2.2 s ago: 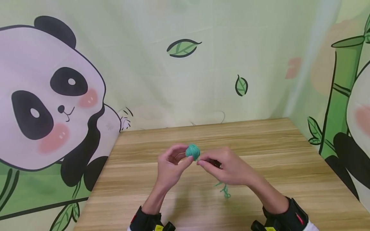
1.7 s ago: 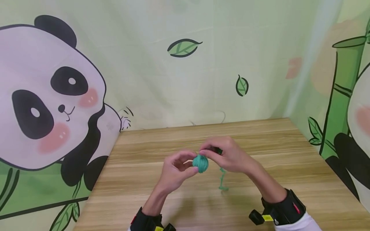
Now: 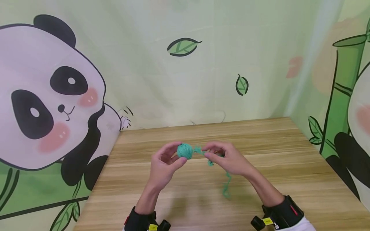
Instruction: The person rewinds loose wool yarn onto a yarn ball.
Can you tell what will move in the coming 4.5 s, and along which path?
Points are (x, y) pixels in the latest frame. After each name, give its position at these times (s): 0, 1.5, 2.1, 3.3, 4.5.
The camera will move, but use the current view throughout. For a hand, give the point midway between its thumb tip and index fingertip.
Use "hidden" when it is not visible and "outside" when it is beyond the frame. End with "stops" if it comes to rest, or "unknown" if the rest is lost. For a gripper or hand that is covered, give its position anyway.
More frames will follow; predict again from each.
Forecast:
teal yarn ball: (185, 151) (145, 138) (152, 139) (134, 137) (156, 143)
loose teal yarn strand: (227, 183) (228, 162) (221, 164) (232, 161) (230, 160)
left hand: (183, 149) (147, 136) (152, 138) (137, 134) (156, 142)
right hand: (201, 151) (278, 131) (244, 131) (239, 133) (241, 130)

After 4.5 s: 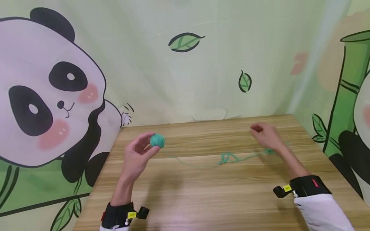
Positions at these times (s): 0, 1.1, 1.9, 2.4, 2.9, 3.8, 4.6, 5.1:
teal yarn ball: (157, 141) (192, 149) (196, 152) (189, 146) (190, 147) (199, 157) (190, 146) (191, 147)
loose teal yarn strand: (231, 158) (272, 151) (271, 151) (272, 151) (272, 151) (271, 151) (271, 152) (269, 153)
left hand: (157, 139) (188, 148) (191, 149) (186, 144) (187, 146) (194, 153) (186, 144) (187, 146)
right hand: (243, 128) (194, 148) (193, 150) (191, 162) (193, 157) (196, 144) (189, 158) (193, 157)

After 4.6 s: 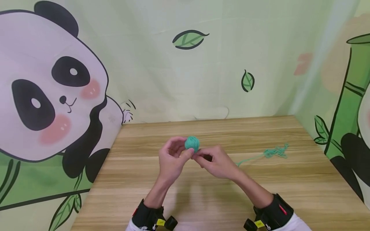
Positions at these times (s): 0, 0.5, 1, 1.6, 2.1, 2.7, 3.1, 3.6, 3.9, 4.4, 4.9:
teal yarn ball: (192, 144) (192, 145) (201, 154) (202, 151) (200, 151) (201, 154) (201, 154) (201, 153) (197, 149) (193, 145) (199, 152)
loose teal yarn strand: (273, 153) (271, 154) (265, 156) (262, 158) (262, 158) (262, 157) (262, 157) (262, 157) (262, 157) (261, 158) (249, 175)
left hand: (188, 143) (188, 144) (195, 151) (196, 149) (198, 149) (199, 150) (199, 151) (197, 151) (194, 146) (190, 142) (198, 149)
right hand: (191, 157) (195, 155) (200, 143) (202, 140) (201, 142) (201, 144) (202, 145) (201, 146) (198, 156) (195, 163) (201, 152)

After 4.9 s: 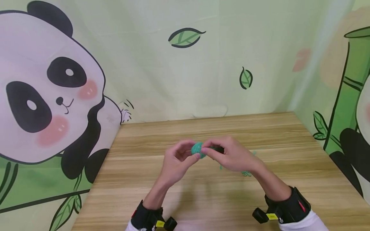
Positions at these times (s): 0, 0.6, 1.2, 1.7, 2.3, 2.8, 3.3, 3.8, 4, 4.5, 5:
teal yarn ball: (198, 150) (206, 157) (196, 146) (190, 141) (194, 146) (202, 155) (203, 156) (195, 146) (193, 143) (192, 142) (195, 148)
loose teal yarn strand: (247, 173) (238, 170) (238, 175) (242, 163) (237, 179) (231, 174) (230, 174) (228, 178) (228, 180) (228, 184) (229, 177)
left hand: (196, 147) (201, 153) (191, 144) (186, 139) (190, 144) (197, 152) (198, 152) (191, 143) (188, 141) (188, 141) (192, 146)
right hand: (199, 150) (201, 141) (198, 150) (191, 162) (197, 156) (200, 144) (198, 145) (195, 152) (193, 156) (194, 164) (200, 152)

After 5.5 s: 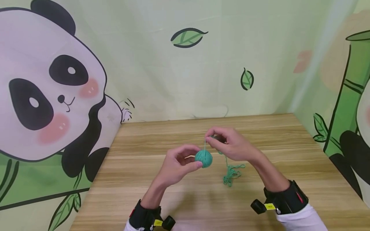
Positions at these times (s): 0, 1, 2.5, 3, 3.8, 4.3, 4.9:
teal yarn ball: (204, 158) (195, 145) (202, 155) (204, 158) (196, 144) (194, 143) (198, 150)
loose teal yarn strand: (231, 174) (228, 178) (230, 174) (230, 175) (228, 182) (230, 185) (224, 182)
left hand: (198, 154) (191, 143) (197, 151) (199, 154) (192, 142) (190, 141) (194, 147)
right hand: (204, 141) (194, 156) (203, 143) (201, 144) (194, 158) (195, 164) (203, 149)

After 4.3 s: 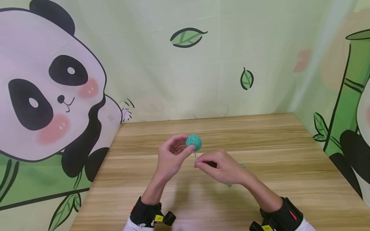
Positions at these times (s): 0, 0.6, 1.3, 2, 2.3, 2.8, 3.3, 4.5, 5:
teal yarn ball: (194, 143) (198, 149) (204, 161) (196, 144) (193, 140) (191, 141) (197, 148) (201, 150) (195, 142)
loose teal yarn strand: (230, 185) (224, 182) (221, 171) (219, 174) (223, 181) (213, 185) (223, 181) (218, 171) (216, 180)
left hand: (190, 141) (194, 147) (199, 156) (190, 141) (187, 138) (188, 139) (193, 146) (195, 147) (190, 140)
right hand: (194, 164) (203, 149) (203, 144) (195, 154) (193, 163) (196, 169) (204, 150) (199, 147) (195, 160)

